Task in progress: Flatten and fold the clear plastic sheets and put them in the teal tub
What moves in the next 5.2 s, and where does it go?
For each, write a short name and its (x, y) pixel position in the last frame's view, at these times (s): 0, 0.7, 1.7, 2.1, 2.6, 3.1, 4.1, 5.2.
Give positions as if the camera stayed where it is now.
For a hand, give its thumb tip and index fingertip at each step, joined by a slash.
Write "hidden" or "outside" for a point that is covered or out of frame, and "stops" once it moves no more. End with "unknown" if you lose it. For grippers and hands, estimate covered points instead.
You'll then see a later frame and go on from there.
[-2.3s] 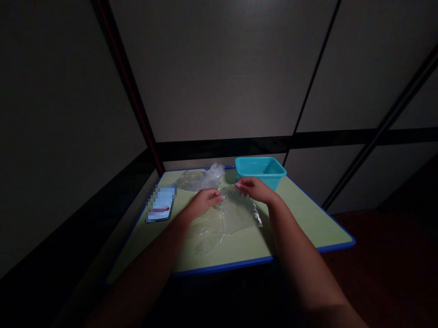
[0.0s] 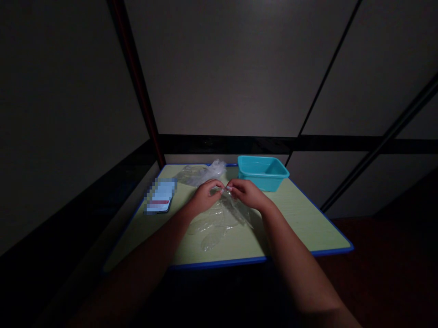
left hand: (221, 191)/(224, 189) (218, 188)/(222, 189) (216, 192)/(221, 188) (219, 194)/(220, 189) (222, 196)/(214, 195) (223, 200)/(215, 196) (220, 189)/(217, 192) (210, 186)/(207, 183)
right hand: (228, 188)/(229, 194) (232, 183)/(234, 189) (236, 178)/(236, 183) (238, 177)/(238, 183) (228, 186)/(235, 187) (228, 185)/(236, 188) (231, 188)/(234, 191) (237, 195)/(237, 199)

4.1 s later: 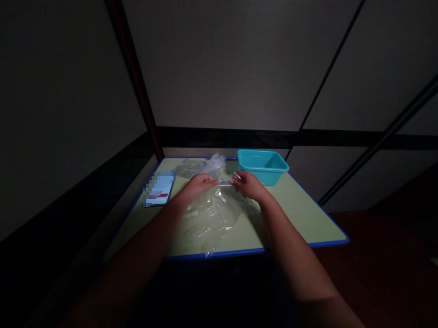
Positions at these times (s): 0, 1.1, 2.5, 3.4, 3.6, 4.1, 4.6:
clear plastic glove-shaped sheet: (218, 214) (216, 213) (220, 223) (222, 216) (223, 222) (223, 223) (223, 218)
left hand: (219, 182)/(216, 186) (209, 179)/(206, 176) (230, 221)/(225, 187) (226, 198)/(220, 181) (240, 213)/(241, 191) (244, 214)/(241, 193) (228, 196)/(214, 183)
right hand: (231, 182)/(234, 184) (236, 189)/(236, 193) (220, 203)/(220, 187) (236, 206)/(243, 186) (237, 207)/(242, 187) (238, 210)/(244, 188) (237, 209)/(246, 187)

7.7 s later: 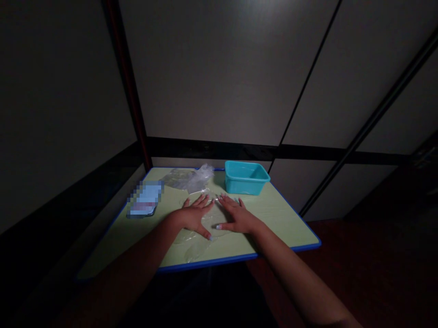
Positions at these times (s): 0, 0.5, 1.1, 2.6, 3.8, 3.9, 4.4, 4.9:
left hand: (210, 241)/(215, 202) (207, 240)/(213, 200) (223, 240)/(224, 202) (200, 249)/(213, 207) (221, 224)/(222, 202) (222, 223)/(224, 202) (218, 215)/(218, 199) (213, 213)/(212, 195)
right hand: (218, 228)/(218, 198) (219, 232)/(219, 201) (227, 225)/(230, 196) (236, 231)/(234, 199) (226, 232)/(227, 199) (225, 233)/(226, 200) (225, 236)/(224, 200) (226, 237)/(226, 200)

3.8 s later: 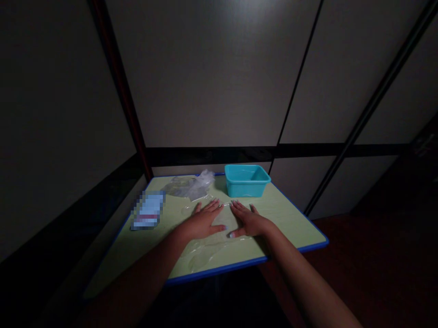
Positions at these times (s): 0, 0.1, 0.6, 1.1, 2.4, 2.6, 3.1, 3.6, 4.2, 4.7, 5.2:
left hand: (226, 229)/(224, 207) (226, 228)/(227, 207) (222, 220)/(221, 204) (217, 218)/(214, 201) (218, 221)/(214, 201) (218, 223)/(214, 201) unknown
right hand: (231, 237)/(230, 204) (230, 238)/(228, 204) (230, 241)/(226, 204) (232, 243)/(228, 205) (231, 227)/(233, 202) (231, 230)/(233, 202) unknown

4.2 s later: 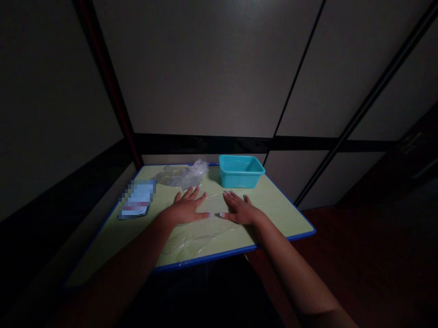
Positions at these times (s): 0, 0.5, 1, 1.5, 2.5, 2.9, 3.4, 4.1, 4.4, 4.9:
left hand: (211, 216)/(207, 193) (209, 215)/(201, 190) (210, 212)/(207, 191) (219, 213)/(218, 195) (207, 206)/(205, 190) (206, 224)/(205, 194) (203, 226)/(203, 193) (206, 218)/(204, 192) (207, 202)/(203, 187) (207, 209)/(200, 190)

